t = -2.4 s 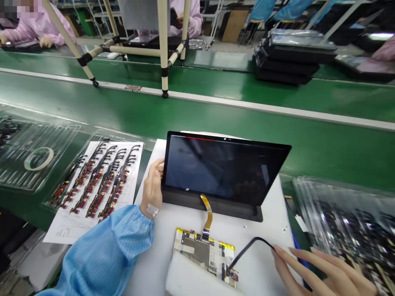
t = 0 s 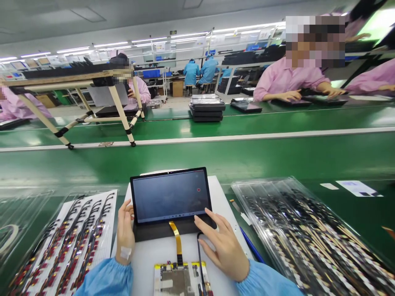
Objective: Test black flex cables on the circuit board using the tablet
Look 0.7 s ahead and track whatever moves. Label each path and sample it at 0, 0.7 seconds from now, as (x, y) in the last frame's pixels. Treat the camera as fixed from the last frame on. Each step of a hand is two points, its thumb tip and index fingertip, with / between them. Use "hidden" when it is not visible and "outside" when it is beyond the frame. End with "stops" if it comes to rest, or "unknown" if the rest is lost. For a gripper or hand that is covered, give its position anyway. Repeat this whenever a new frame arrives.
left hand: (126, 208)/(129, 201) (143, 264)/(150, 246)

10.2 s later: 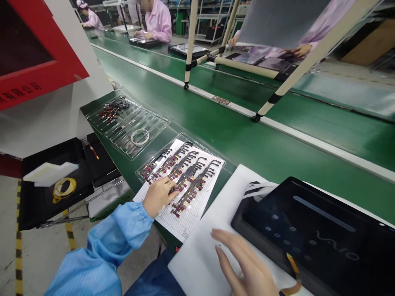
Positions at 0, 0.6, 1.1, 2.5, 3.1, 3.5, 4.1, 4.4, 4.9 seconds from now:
black flex cable with small connector board: hidden hidden (179, 177) (188, 179) hidden outside outside outside outside
left hand: (175, 191)/(175, 190) (174, 189)/(176, 191) (172, 181)/(172, 180) (178, 188)/(173, 184) outside outside outside outside outside
right hand: (218, 248)/(211, 237) (187, 186)/(182, 184) (190, 186)/(184, 181) (194, 188)/(186, 174) outside outside outside outside outside

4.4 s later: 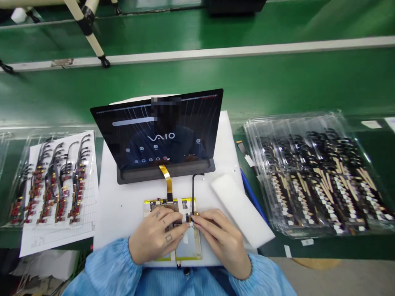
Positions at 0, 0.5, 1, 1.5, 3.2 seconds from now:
black flex cable with small connector board: (193, 195) (191, 194) (188, 195) (189, 196) (180, 205)
white foam block: (243, 210) (243, 210) (243, 210) (243, 210) (197, 228)
left hand: (180, 227)/(188, 225) (179, 228)/(188, 224) (179, 228)/(187, 224) (183, 235)/(190, 224) (162, 267)/(172, 230)
right hand: (200, 222)/(190, 217) (202, 221)/(190, 216) (200, 220)/(188, 218) (202, 226)/(189, 219) (267, 202)/(253, 180)

